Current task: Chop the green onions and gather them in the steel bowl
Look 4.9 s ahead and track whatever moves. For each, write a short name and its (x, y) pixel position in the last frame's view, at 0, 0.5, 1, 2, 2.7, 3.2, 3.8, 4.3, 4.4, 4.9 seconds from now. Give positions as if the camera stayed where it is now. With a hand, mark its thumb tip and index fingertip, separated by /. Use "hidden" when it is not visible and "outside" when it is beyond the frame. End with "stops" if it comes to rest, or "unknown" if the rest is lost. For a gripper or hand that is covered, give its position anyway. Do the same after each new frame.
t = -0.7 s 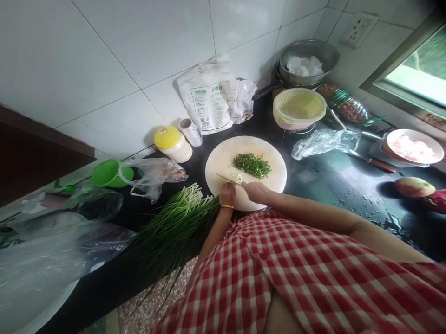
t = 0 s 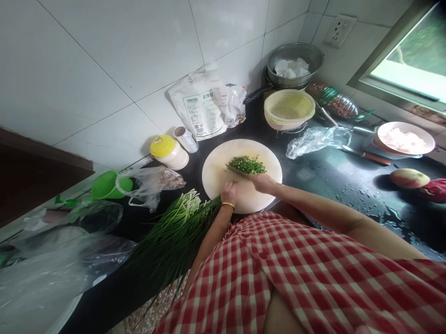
kitchen knife: (240, 173) (237, 178) (235, 179) (230, 179) stops
right hand: (255, 183)/(250, 181) (252, 188)/(248, 186) (249, 188)/(244, 185) (248, 188)/(243, 184) (246, 189)/(242, 187) (246, 190)/(240, 186) (245, 188)/(240, 184) (244, 192)/(240, 189) stops

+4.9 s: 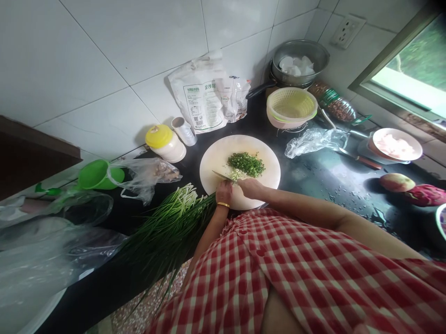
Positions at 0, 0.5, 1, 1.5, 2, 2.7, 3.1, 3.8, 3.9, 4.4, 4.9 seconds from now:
kitchen knife: (226, 177) (232, 174) (235, 174) (234, 174) (231, 175) (233, 173) (229, 176) stops

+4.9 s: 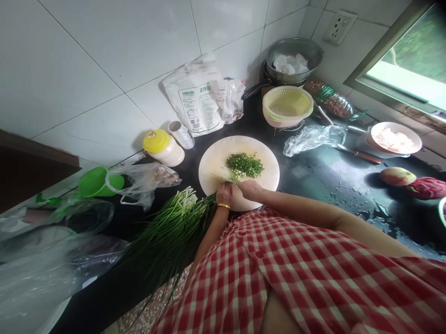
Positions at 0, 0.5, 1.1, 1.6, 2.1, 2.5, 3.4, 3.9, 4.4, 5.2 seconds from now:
kitchen knife: (227, 180) (227, 179) (226, 178) (235, 171) (234, 176) (232, 176) (229, 177) (228, 177) (240, 167) (244, 167)
handful of green onion stalks: (211, 199) (212, 199) (211, 199) (212, 198) (214, 196) (214, 196) (213, 196) (214, 198) (214, 197) (217, 182)
pile of chopped green onions: (245, 165) (245, 165) (245, 165) (245, 163) (245, 165) (245, 165) (245, 165) (245, 165) (246, 161) (247, 156)
left hand: (231, 186)/(233, 185) (231, 186)/(233, 185) (231, 186)/(233, 186) (232, 187)/(235, 182) (234, 185)/(237, 182) (234, 185)/(236, 184) (233, 185)/(235, 185) (233, 186)/(234, 185) (233, 185)/(235, 180) (220, 183)/(222, 178)
right hand: (244, 189)/(239, 186) (245, 189)/(240, 186) (244, 190)/(239, 186) (250, 181)/(245, 179) (251, 187)/(245, 184) (248, 187)/(243, 185) (246, 188)/(242, 186) (246, 189)/(241, 185) (257, 174)/(253, 171) (254, 176)/(253, 175)

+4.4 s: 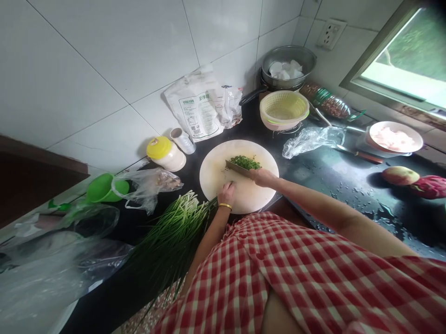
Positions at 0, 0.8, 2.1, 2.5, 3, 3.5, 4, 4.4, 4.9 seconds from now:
kitchen knife: (240, 170) (244, 169) (224, 190) (219, 188) (251, 175) (253, 176) (221, 185) (219, 185) (241, 175)
handful of green onion stalks: (215, 199) (218, 184) (227, 188) (225, 188) (211, 174) (230, 183) (224, 185) (225, 184) (230, 183)
left hand: (233, 188)/(236, 183) (220, 186)/(223, 181) (227, 200)/(221, 193) (223, 199)/(222, 197) (211, 174)/(211, 176) (232, 176)/(230, 170) (219, 192)/(217, 188) (218, 190)/(220, 190) (211, 174)/(213, 175)
right hand: (256, 176)/(252, 173) (254, 178)/(252, 177) (242, 199)/(236, 196) (238, 197)/(234, 195) (263, 186)/(263, 187) (264, 187)/(264, 186) (235, 199)/(233, 195) (232, 199)/(230, 194) (252, 187)/(252, 186)

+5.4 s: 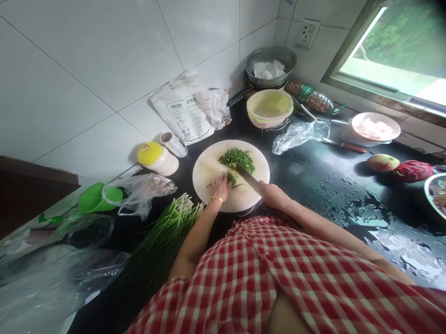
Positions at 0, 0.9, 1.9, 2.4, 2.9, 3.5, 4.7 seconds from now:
kitchen knife: (249, 178) (230, 173) (226, 175) stops
right hand: (260, 190)/(260, 189) (245, 188)/(242, 184) (241, 187)/(238, 184) (238, 183)/(234, 180) (240, 184)/(236, 181) (236, 182)/(231, 179) (239, 184)/(235, 180)

